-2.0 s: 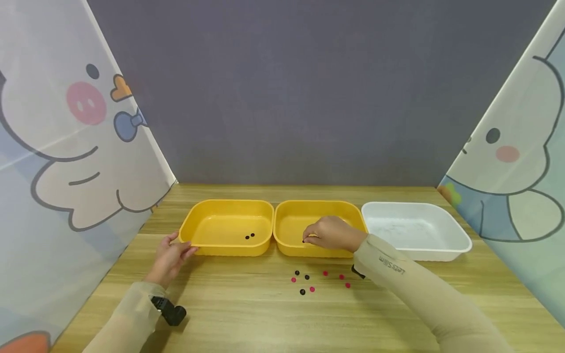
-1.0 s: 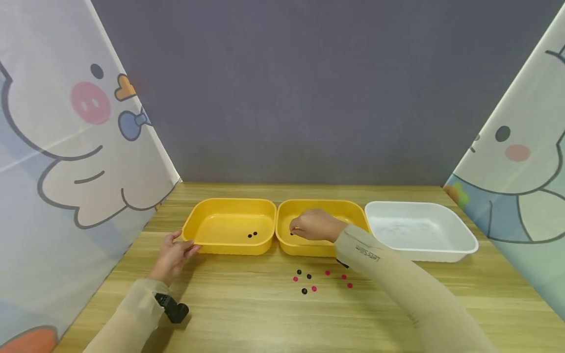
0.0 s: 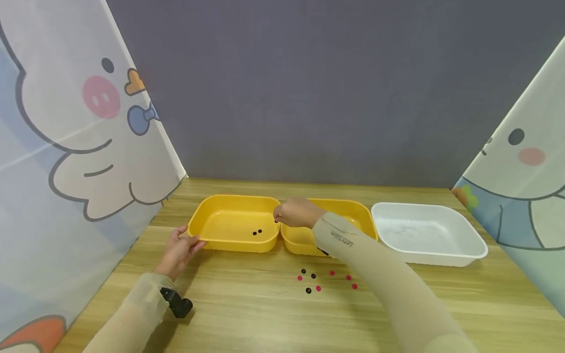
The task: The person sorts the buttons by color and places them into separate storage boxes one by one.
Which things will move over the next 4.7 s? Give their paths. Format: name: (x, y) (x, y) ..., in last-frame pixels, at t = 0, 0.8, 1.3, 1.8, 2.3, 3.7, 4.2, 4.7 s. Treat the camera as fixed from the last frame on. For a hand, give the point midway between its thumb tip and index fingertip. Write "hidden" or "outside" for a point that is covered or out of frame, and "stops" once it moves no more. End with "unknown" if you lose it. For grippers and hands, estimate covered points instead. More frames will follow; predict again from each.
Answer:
small black button: (276, 222) (263, 215) (253, 217) (254, 215) (254, 212) (258, 230) stops
right hand: (275, 224) (261, 216) (252, 218) (252, 216) (255, 213) (275, 231) (291, 244) (300, 256)

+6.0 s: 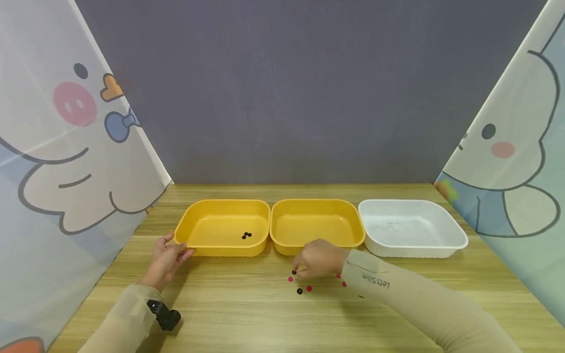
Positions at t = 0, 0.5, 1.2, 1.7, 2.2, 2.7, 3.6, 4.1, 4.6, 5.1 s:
small black button: (299, 291) (299, 291) (299, 291) (299, 291) (299, 291) (299, 291) (298, 291) (297, 291) (299, 290) (300, 279)
right hand: (296, 279) (297, 284) (299, 291) (301, 294) (301, 297) (302, 299) (302, 299) (303, 295) (303, 295) (306, 286)

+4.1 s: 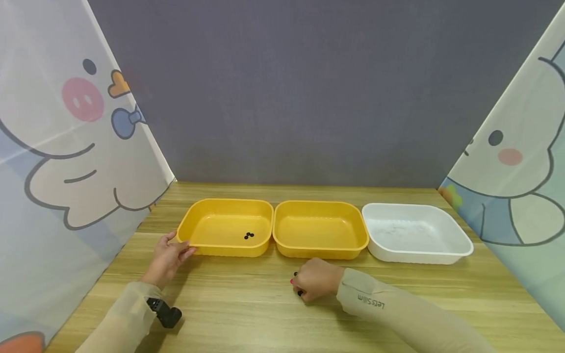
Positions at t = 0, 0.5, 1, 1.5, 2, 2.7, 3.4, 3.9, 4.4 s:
small black button: (299, 293) (301, 292) (302, 281) (301, 271) (298, 260) (293, 248) (282, 244) (278, 241) (273, 238)
right hand: (305, 298) (305, 297) (308, 288) (308, 277) (304, 266) (297, 255) (285, 250) (280, 248) (275, 244)

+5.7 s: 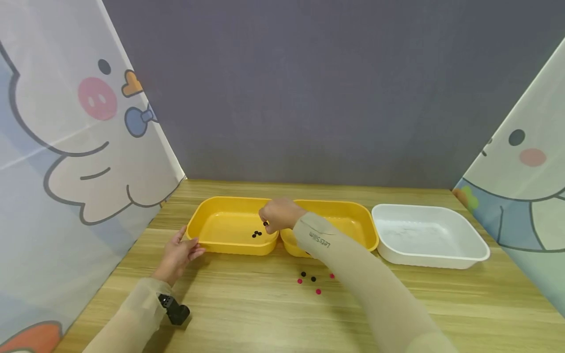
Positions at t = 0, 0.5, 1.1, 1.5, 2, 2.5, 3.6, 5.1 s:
small black button: (266, 224) (262, 227) (254, 224) (253, 220) (245, 216) (242, 213) (244, 236) (244, 236)
right hand: (266, 230) (264, 233) (256, 230) (254, 225) (248, 217) (243, 214) (255, 221) (319, 264)

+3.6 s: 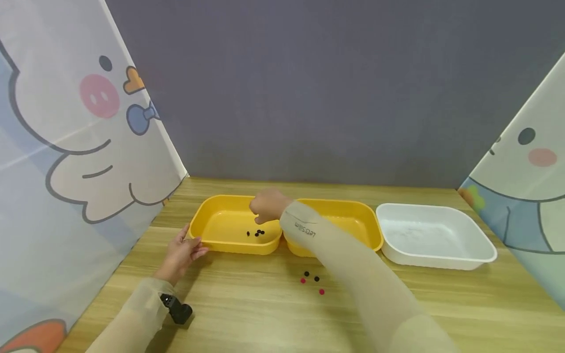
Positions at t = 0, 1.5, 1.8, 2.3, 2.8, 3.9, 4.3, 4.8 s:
right hand: (258, 220) (323, 264) (345, 265) (363, 269) (366, 274) (373, 289) (369, 292) (363, 292)

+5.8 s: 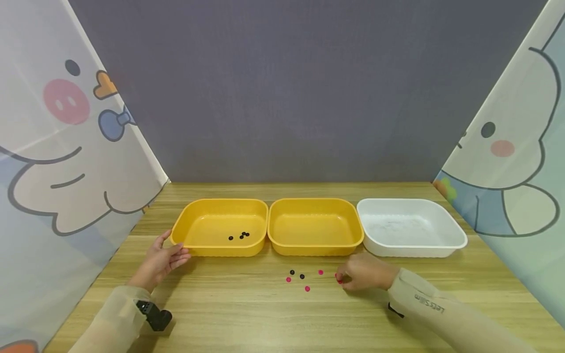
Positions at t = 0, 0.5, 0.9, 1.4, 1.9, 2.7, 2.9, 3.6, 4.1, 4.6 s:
small pink button: (341, 282) (338, 280) (338, 280) (338, 280) (337, 279) (332, 279) (329, 279) (326, 272) (325, 263) (323, 249)
right hand: (344, 291) (340, 289) (340, 290) (342, 288) (343, 287) (342, 285) (338, 283) (331, 280) (331, 270) (330, 254)

